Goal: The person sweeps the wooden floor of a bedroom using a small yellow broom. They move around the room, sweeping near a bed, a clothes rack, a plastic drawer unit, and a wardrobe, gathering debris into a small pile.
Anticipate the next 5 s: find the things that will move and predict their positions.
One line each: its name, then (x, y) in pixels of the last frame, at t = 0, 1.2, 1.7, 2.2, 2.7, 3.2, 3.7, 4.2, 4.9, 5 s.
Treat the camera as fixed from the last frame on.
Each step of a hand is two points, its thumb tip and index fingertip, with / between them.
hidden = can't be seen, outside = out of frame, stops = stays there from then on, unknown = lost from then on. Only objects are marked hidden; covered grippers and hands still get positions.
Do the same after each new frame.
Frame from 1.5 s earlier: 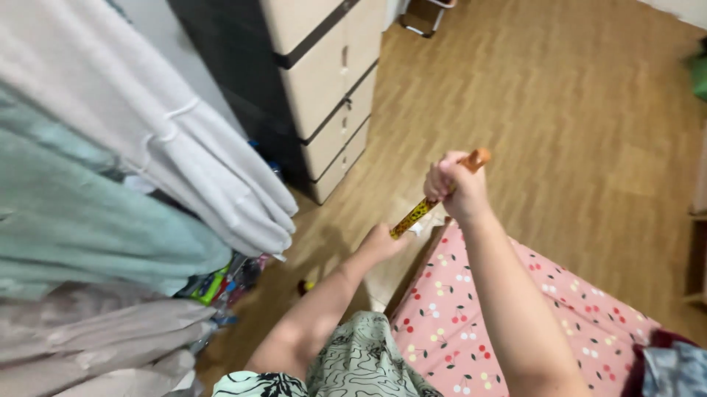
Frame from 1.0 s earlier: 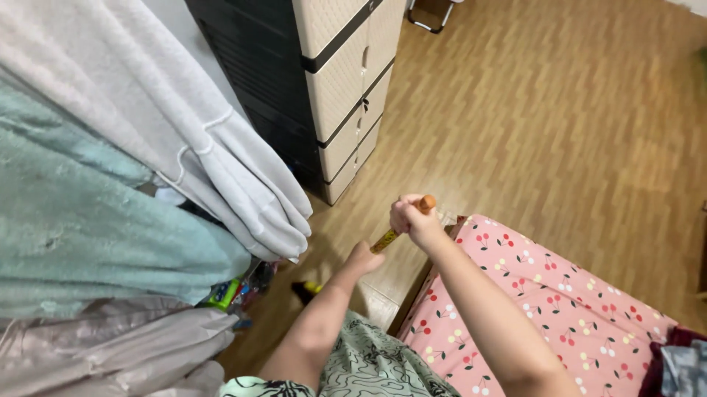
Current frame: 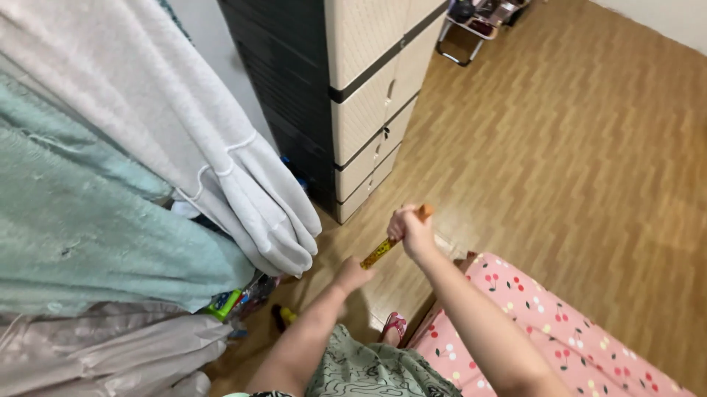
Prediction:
yellow broom with leopard-print handle: (367, 262) (419, 199) (475, 181) (398, 179) (420, 165) (397, 191) (443, 183) (432, 213) (501, 176) (492, 176)
left hand: (377, 271)/(368, 274) (422, 208)/(419, 211) (480, 194)/(474, 199) (402, 193)/(395, 196) (419, 191)/(408, 193) (411, 205)/(397, 204) (440, 197)/(435, 200) (448, 226)/(427, 225) (501, 195)/(486, 196) (490, 194)/(475, 195)
right hand: (399, 217)/(406, 229) (442, 164)/(446, 184) (519, 119)/(533, 137) (428, 136)/(431, 153) (476, 122)/(475, 138) (412, 176)/(416, 185) (500, 135)/(507, 139) (466, 172)/(477, 192) (579, 122)/(581, 148) (562, 131)/(560, 151)

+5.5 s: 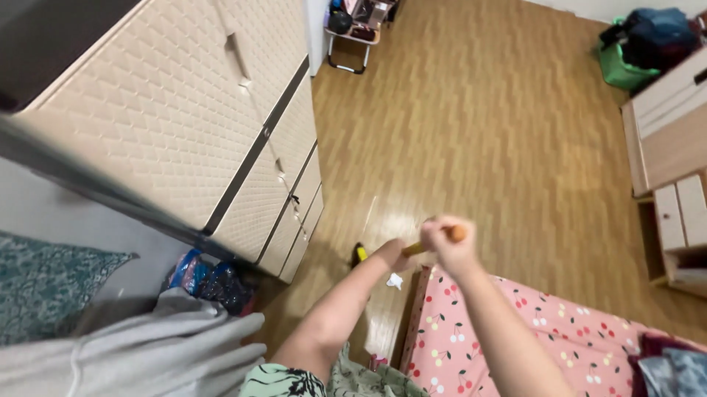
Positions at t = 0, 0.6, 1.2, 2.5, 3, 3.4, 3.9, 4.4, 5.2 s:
yellow broom with leopard-print handle: (409, 251) (385, 228) (445, 245) (510, 271) (512, 248) (514, 218) (503, 180) (487, 176) (484, 128)
left hand: (422, 263)/(411, 260) (396, 248)/(389, 246) (461, 269)/(446, 267) (503, 290)/(490, 284) (500, 255)/(495, 256) (502, 240)/(492, 238) (493, 205)/(493, 204) (480, 206)/(475, 208) (485, 161)/(473, 162)
right hand: (423, 227)/(426, 239) (406, 194)/(409, 212) (542, 194)/(536, 213) (565, 218)/(572, 248) (564, 230)/(570, 257) (576, 150)/(579, 179) (549, 139)/(545, 163) (537, 101)/(539, 120) (562, 41)/(560, 58)

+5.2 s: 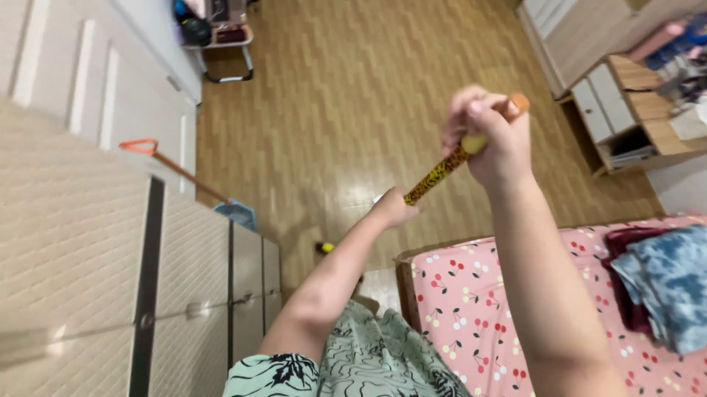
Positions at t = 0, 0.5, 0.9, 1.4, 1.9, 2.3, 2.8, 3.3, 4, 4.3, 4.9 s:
yellow broom with leopard-print handle: (411, 198) (335, 231) (367, 168) (397, 149) (437, 92) (465, 96) (441, 83) (385, 43) (303, 125) (312, 77) (303, 90)
crumpled white paper scrap: (377, 213) (377, 213) (377, 213) (385, 185) (406, 109) (358, 116) stops
left hand: (424, 210)/(411, 208) (350, 239)/(346, 240) (378, 176)/(376, 179) (404, 166)/(399, 172) (442, 111)/(439, 116) (467, 123)/(460, 128) (440, 104)/(439, 107) (407, 67)/(395, 79) (324, 140)/(322, 145) (332, 91)/(327, 103) (323, 111)/(322, 117)
right hand: (469, 106)/(474, 127) (338, 170)/(353, 180) (368, 123)/(385, 141) (408, 79)/(423, 88) (460, 39)/(464, 50) (488, 7)/(495, 23) (465, 32)/(473, 54) outside (295, 64)/(311, 72) outside (284, 33)/(298, 45)

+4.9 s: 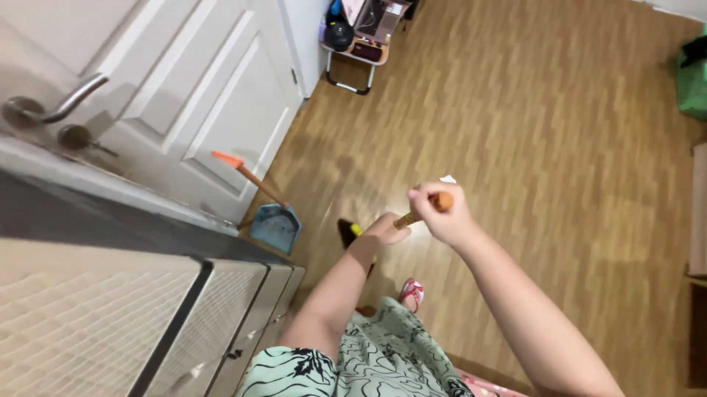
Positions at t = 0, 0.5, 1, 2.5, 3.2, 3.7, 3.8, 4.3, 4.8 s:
yellow broom with leopard-print handle: (399, 224) (461, 173) (491, 194) (572, 173) (532, 213) (689, 274) (665, 304) (652, 358) outside
left hand: (410, 233)/(407, 233) (463, 191)/(448, 195) (484, 210)/(475, 214) (575, 214)/(550, 223) (513, 234)/(511, 234) (660, 292)/(624, 281) (643, 320)/(618, 312) (601, 351)/(595, 349) outside/(697, 392)
right hand: (407, 193)/(416, 216) (551, 93)/(562, 105) (535, 160)/(549, 180) outside (581, 194)/(571, 216) outside outside outside outside

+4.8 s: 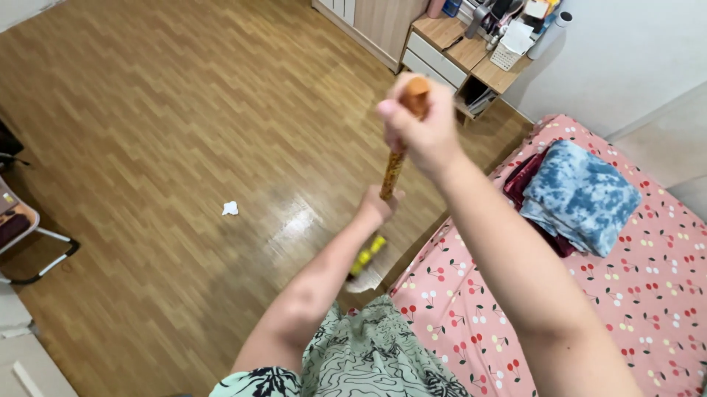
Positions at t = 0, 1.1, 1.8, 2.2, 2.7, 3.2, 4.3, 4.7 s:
yellow broom with leopard-print handle: (387, 194) (401, 125) (372, 131) (415, 107) (457, 141) (514, 111) (529, 105) (496, 81)
left hand: (399, 194)/(399, 199) (416, 154)/(414, 159) (380, 156)/(380, 160) (421, 142)/(422, 145) (473, 158)/(467, 157) (511, 141)/(503, 145) (525, 134)/(520, 137) (488, 119)/(479, 116)
right hand: (378, 101)/(389, 116) (408, 12)/(418, 41) (373, 88)/(382, 110) (440, 7)/(450, 40) (467, 90)/(473, 101) (559, 16)/(566, 30) (554, 31)/(559, 35) (546, 23)/(550, 35)

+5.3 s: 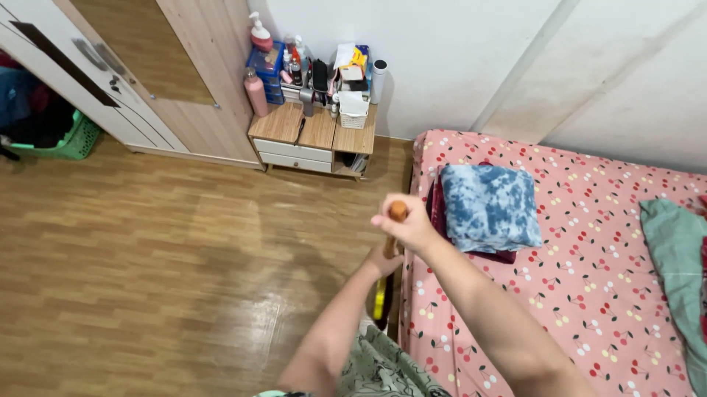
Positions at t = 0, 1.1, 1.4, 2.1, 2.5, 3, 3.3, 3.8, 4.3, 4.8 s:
yellow broom with leopard-print handle: (389, 253) (408, 172) (406, 181) (443, 142) (401, 164) (436, 85) (426, 97) (369, 86) (393, 58) (334, 93)
left hand: (408, 257)/(402, 256) (419, 180)/(413, 177) (415, 196)/(405, 194) (448, 156)/(445, 154) (401, 183)/(395, 184) (439, 110)/(431, 114) (440, 114)/(429, 115) (376, 111)/(374, 116) (411, 71)/(407, 76) (343, 120)/(340, 123)
right hand: (368, 219)/(382, 220) (395, 110)/(398, 115) (409, 137)/(421, 148) (435, 78)/(444, 88) (426, 113)/(437, 127) outside/(486, 8) (420, 40)/(423, 46) (395, 26)/(399, 35) (375, 11)/(379, 17) (342, 36)/(355, 46)

